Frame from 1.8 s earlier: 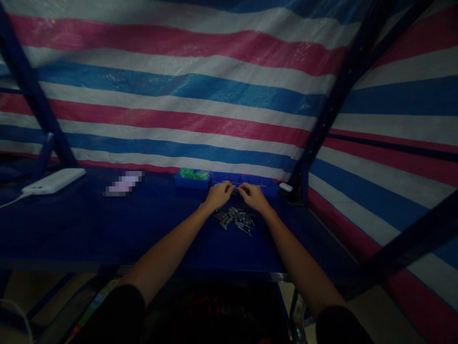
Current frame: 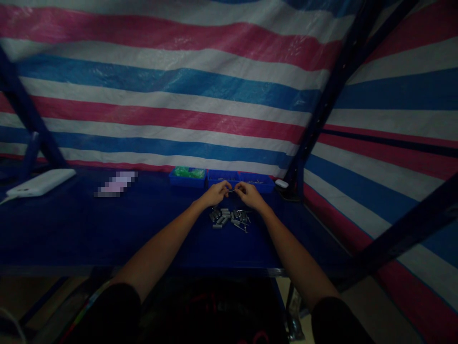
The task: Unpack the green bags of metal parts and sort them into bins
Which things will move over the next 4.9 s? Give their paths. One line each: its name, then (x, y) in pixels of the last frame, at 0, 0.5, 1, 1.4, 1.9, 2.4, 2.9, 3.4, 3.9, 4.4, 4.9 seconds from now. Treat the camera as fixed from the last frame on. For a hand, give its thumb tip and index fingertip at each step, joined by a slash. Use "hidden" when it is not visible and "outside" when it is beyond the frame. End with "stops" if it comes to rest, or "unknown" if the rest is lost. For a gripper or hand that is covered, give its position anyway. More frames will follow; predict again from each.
thin metal pin: hidden hidden hidden (229, 192) (236, 183) hidden hidden hidden hidden hidden hidden
thin metal pin: hidden hidden hidden hidden hidden hidden (241, 213) (229, 186) (252, 174) hidden hidden
left hand: (228, 190)/(232, 190) (231, 190)/(232, 190) (231, 208)/(232, 209) (223, 191)/(225, 194) (232, 192)/(232, 190) (234, 204)/(238, 206) (241, 216)/(241, 213) (227, 187)/(226, 186) (238, 203)/(238, 204) (242, 215)/(242, 217) (232, 192)/(235, 194)
right hand: (236, 191)/(235, 191) (236, 186)/(236, 189) (245, 180)/(245, 178) (236, 190)/(232, 190) (242, 180)/(241, 184) (242, 183)/(242, 182) (239, 185)/(238, 187) (232, 189)/(231, 190) (252, 175)/(253, 175) (248, 182)/(248, 183) (238, 185)/(237, 188)

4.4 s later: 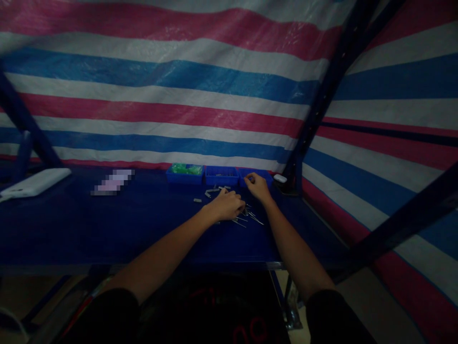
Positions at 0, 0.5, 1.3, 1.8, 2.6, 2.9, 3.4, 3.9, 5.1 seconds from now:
thin metal pin: hidden (234, 187) (253, 175) hidden hidden hidden hidden hidden hidden
thin metal pin: hidden hidden hidden hidden (234, 184) (234, 183) (267, 167) hidden hidden
left hand: (239, 211)/(240, 212) (229, 188)/(232, 189) (244, 201)/(244, 204) (243, 203)/(244, 204) (231, 185)/(231, 186) (232, 182)/(230, 189) (252, 210)/(254, 212) (254, 204)/(255, 205) (231, 178)/(232, 177)
right hand: (245, 178)/(245, 178) (235, 181)/(234, 183) (254, 174)/(256, 174) (244, 177)/(243, 180) (237, 184)/(236, 188) (237, 183)/(237, 188) (266, 166)/(265, 168) (243, 174)/(243, 178) (239, 174)/(239, 182)

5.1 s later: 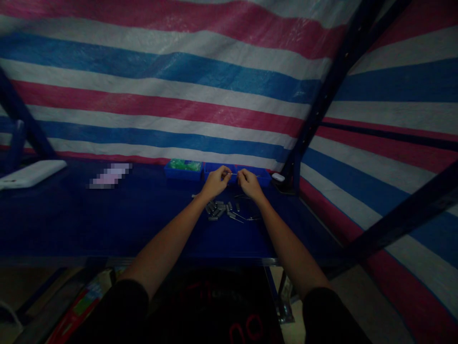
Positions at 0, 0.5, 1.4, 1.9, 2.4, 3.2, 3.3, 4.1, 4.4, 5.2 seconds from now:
thin metal pin: (235, 174) (261, 164) hidden hidden hidden hidden hidden hidden hidden hidden
thin metal pin: (253, 219) (253, 219) (256, 200) (226, 175) (228, 173) hidden hidden hidden hidden hidden
left hand: (230, 175)/(231, 174) (246, 207)/(244, 205) (257, 202)/(258, 202) (224, 167)/(222, 174) (225, 170)/(225, 177) (239, 209)/(237, 212) (238, 210)/(237, 212) (237, 217)/(240, 220) (234, 206)/(237, 208) (233, 190)/(235, 190)
right hand: (238, 172)/(237, 180) (260, 162)/(258, 169) (251, 169)/(250, 168) (228, 180)/(228, 179) (231, 177)/(230, 179) (254, 172)/(256, 174) (251, 174)/(253, 175) (245, 178)/(245, 180) (243, 179)/(244, 181) (239, 178)/(238, 180)

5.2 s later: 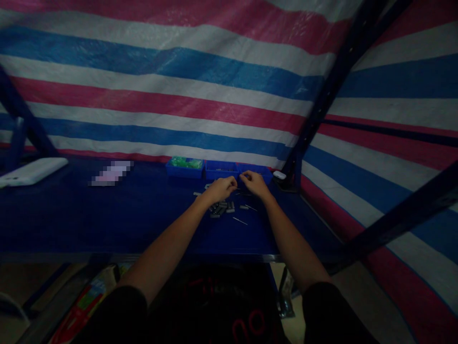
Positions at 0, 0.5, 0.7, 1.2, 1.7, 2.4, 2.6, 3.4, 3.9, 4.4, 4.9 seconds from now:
thin metal pin: (237, 185) (231, 175) (231, 176) (259, 159) hidden hidden hidden hidden hidden hidden hidden
thin metal pin: hidden hidden hidden (249, 195) (237, 174) (239, 172) (236, 170) hidden hidden hidden hidden
thin metal pin: (240, 221) (240, 221) (240, 221) (240, 221) (240, 221) (240, 221) (240, 221) (262, 231) (224, 182) (227, 180) (248, 161)
left hand: (235, 188)/(237, 188) (228, 176)/(228, 174) (227, 175)/(228, 178) (245, 192)/(243, 189) (237, 176)/(238, 181) (235, 173)/(236, 172) (234, 170)/(234, 175) (258, 226)/(256, 228) (219, 181)/(220, 179) (223, 180)/(223, 180) (227, 184)/(225, 180)
right hand: (240, 176)/(240, 178) (234, 175)/(233, 179) (234, 176)/(233, 180) (255, 166)/(257, 159) (240, 172)/(238, 174) (242, 169)/(240, 175) (239, 172)/(238, 173) (256, 170)/(257, 175) (228, 182)/(226, 181) (230, 178)/(230, 182) (245, 162)/(245, 164)

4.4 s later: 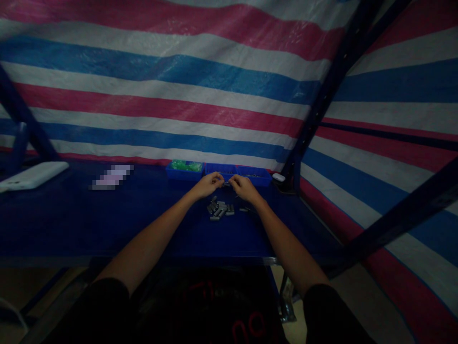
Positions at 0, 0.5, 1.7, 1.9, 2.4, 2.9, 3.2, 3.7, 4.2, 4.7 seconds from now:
thin metal pin: (226, 183) (247, 164) hidden hidden hidden hidden hidden hidden hidden hidden
short metal sleeve: hidden hidden hidden hidden hidden hidden hidden hidden (222, 181) (224, 172)
left hand: (223, 183)/(223, 182) (226, 187)/(225, 182) (213, 178)/(215, 172) (209, 178)/(215, 173) (203, 178)/(212, 173) (204, 178)/(214, 173) (204, 181)/(212, 181) (210, 186)/(212, 187) (221, 180)/(222, 176) (219, 176)/(218, 183)
right hand: (229, 180)/(229, 185) (244, 164)/(244, 166) (218, 192)/(219, 185) (217, 197)/(218, 192) (234, 180)/(241, 176) (238, 177)/(239, 172) (220, 191)/(222, 188) (233, 177)/(229, 182) (224, 183)/(224, 186) (226, 171)/(226, 171)

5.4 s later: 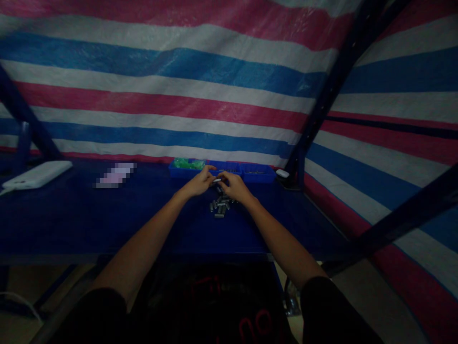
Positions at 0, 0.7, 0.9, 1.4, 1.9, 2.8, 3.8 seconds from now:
short metal sleeve: (218, 180) (239, 155) hidden hidden hidden hidden hidden
left hand: (215, 178)/(217, 170) (226, 183)/(227, 184) (238, 189)/(237, 188) (236, 196)/(238, 195) (222, 182)/(223, 184) (225, 174)/(225, 180) (226, 181)/(228, 183)
right hand: (219, 184)/(215, 179) (238, 157)/(237, 155) (239, 164)/(240, 159) (246, 170)/(245, 176) (234, 180)/(230, 175) (229, 173)/(230, 179) (237, 173)/(237, 184)

